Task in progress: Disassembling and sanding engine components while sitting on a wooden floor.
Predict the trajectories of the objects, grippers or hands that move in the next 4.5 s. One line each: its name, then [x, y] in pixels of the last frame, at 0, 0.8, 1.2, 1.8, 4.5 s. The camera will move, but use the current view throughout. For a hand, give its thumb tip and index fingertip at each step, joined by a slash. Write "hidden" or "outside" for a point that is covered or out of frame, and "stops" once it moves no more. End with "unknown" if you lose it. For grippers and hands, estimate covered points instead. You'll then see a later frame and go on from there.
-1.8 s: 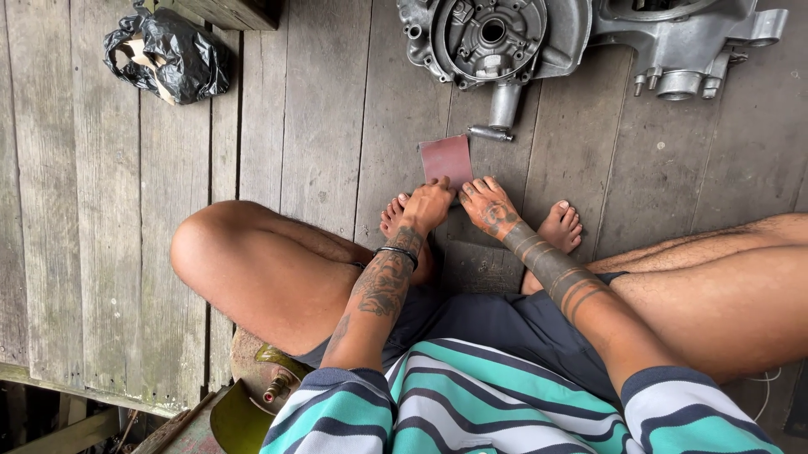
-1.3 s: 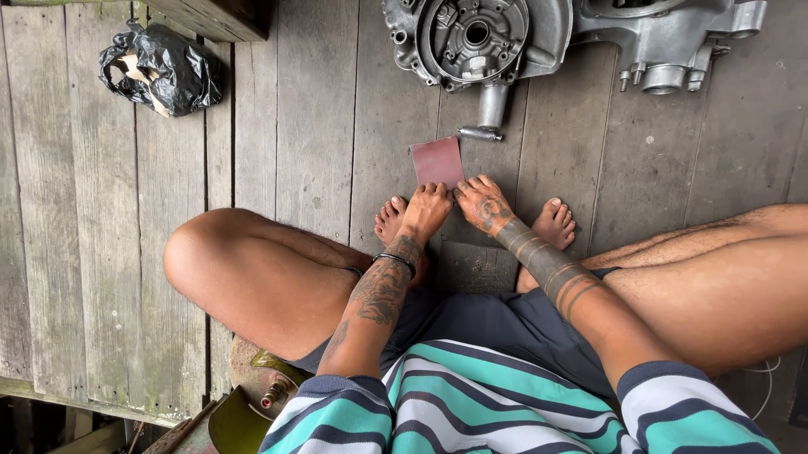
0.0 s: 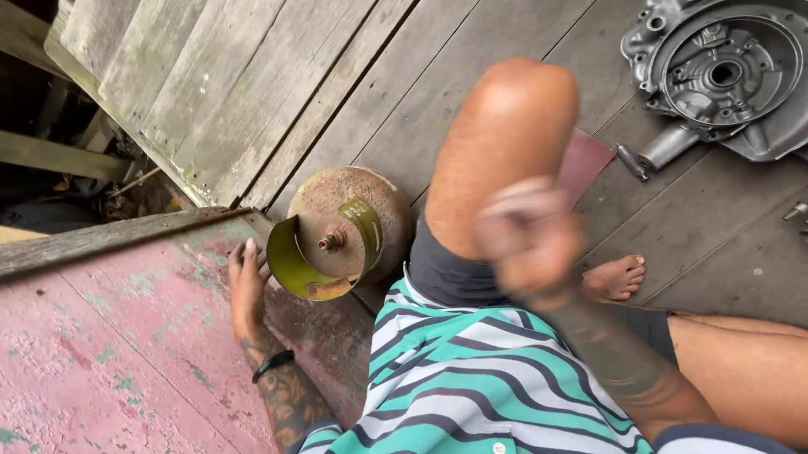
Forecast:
rusty green gas cylinder: [343, 233] [342, 206] [350, 155] [354, 134] [386, 211]
left hand: [249, 240]/[241, 246] [284, 189]/[307, 181] [357, 67]/[369, 82] [383, 6]/[384, 5] [383, 180]/[387, 157]
right hand: [475, 206]/[485, 193] [375, 219]/[372, 173] [341, 221]/[368, 171] [370, 235]/[376, 213] [587, 218]/[596, 209]

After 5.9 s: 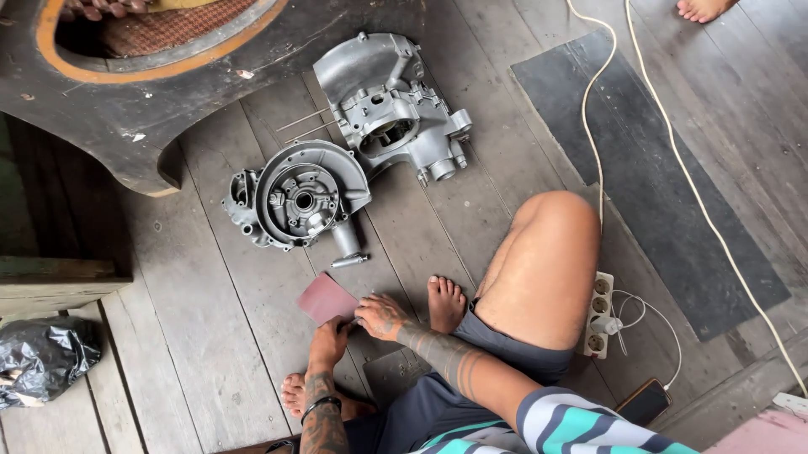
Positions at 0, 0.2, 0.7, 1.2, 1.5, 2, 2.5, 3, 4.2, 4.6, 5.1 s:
reddish sandpaper sheet: [328, 301] [329, 296] [333, 302] [339, 304] [345, 302] [342, 303] [341, 305] [341, 308] [342, 310] stops
left hand: [348, 325]/[351, 322] [347, 320]/[345, 314] [344, 330]/[348, 330] [345, 333]/[347, 332] [344, 336]/[345, 333] [343, 340]/[344, 331] [339, 337]/[344, 334] [347, 339]/[352, 340] [346, 338]/[354, 333] [342, 342]/[350, 344] [344, 340]/[350, 337]

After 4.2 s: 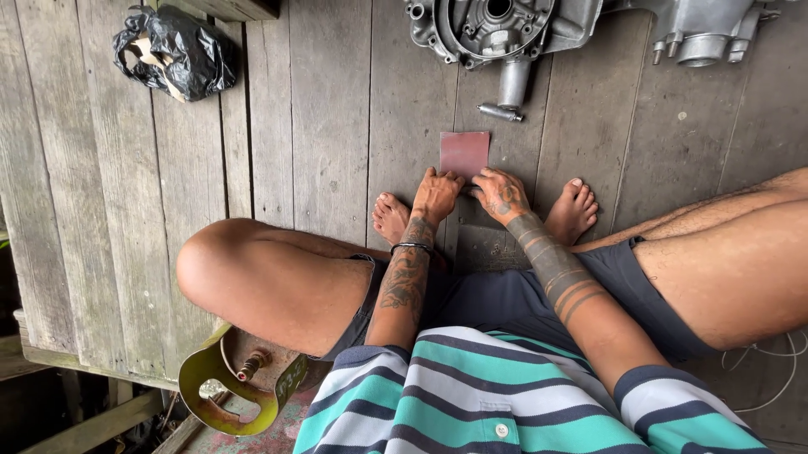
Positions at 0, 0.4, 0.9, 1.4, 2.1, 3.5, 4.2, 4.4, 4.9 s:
reddish sandpaper sheet: [463, 156] [461, 158] [460, 158] [459, 155] [464, 159] [475, 155] [476, 144] [483, 144] [480, 138]
left hand: [452, 185]/[461, 185] [447, 187]/[452, 193] [451, 186]/[456, 186] [453, 184]/[454, 187] [453, 176]/[454, 182] [459, 155]/[461, 157] [463, 149]/[466, 148] [467, 148]/[475, 142] [471, 146]/[471, 141]
right hand: [472, 189]/[473, 176] [469, 190]/[468, 179] [469, 185]/[469, 179] [463, 185]/[468, 173] [477, 186]/[473, 175] [482, 162]/[482, 158] [485, 158]/[484, 139] [484, 151]/[489, 141] [483, 151]/[485, 133]

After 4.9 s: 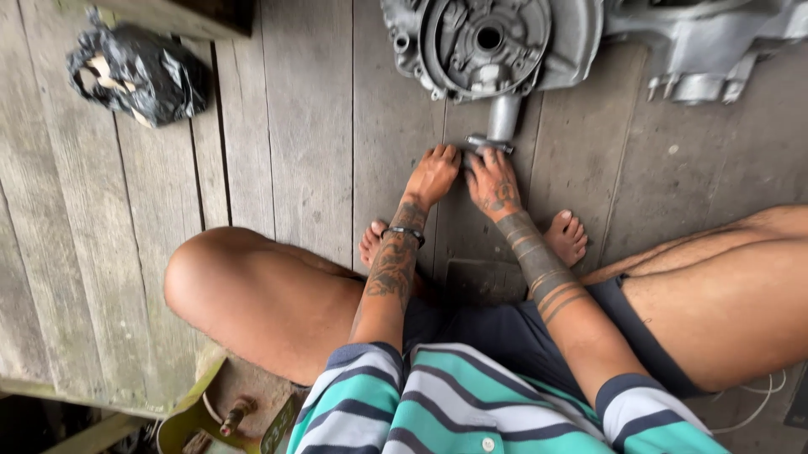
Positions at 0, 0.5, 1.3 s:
reddish sandpaper sheet: [465, 158] [456, 185] [446, 199]
left hand: [455, 165]/[455, 159] [442, 192]/[440, 189] [437, 209]/[429, 201]
right hand: [467, 173]/[469, 155] [457, 192]/[455, 173] [444, 196]/[448, 192]

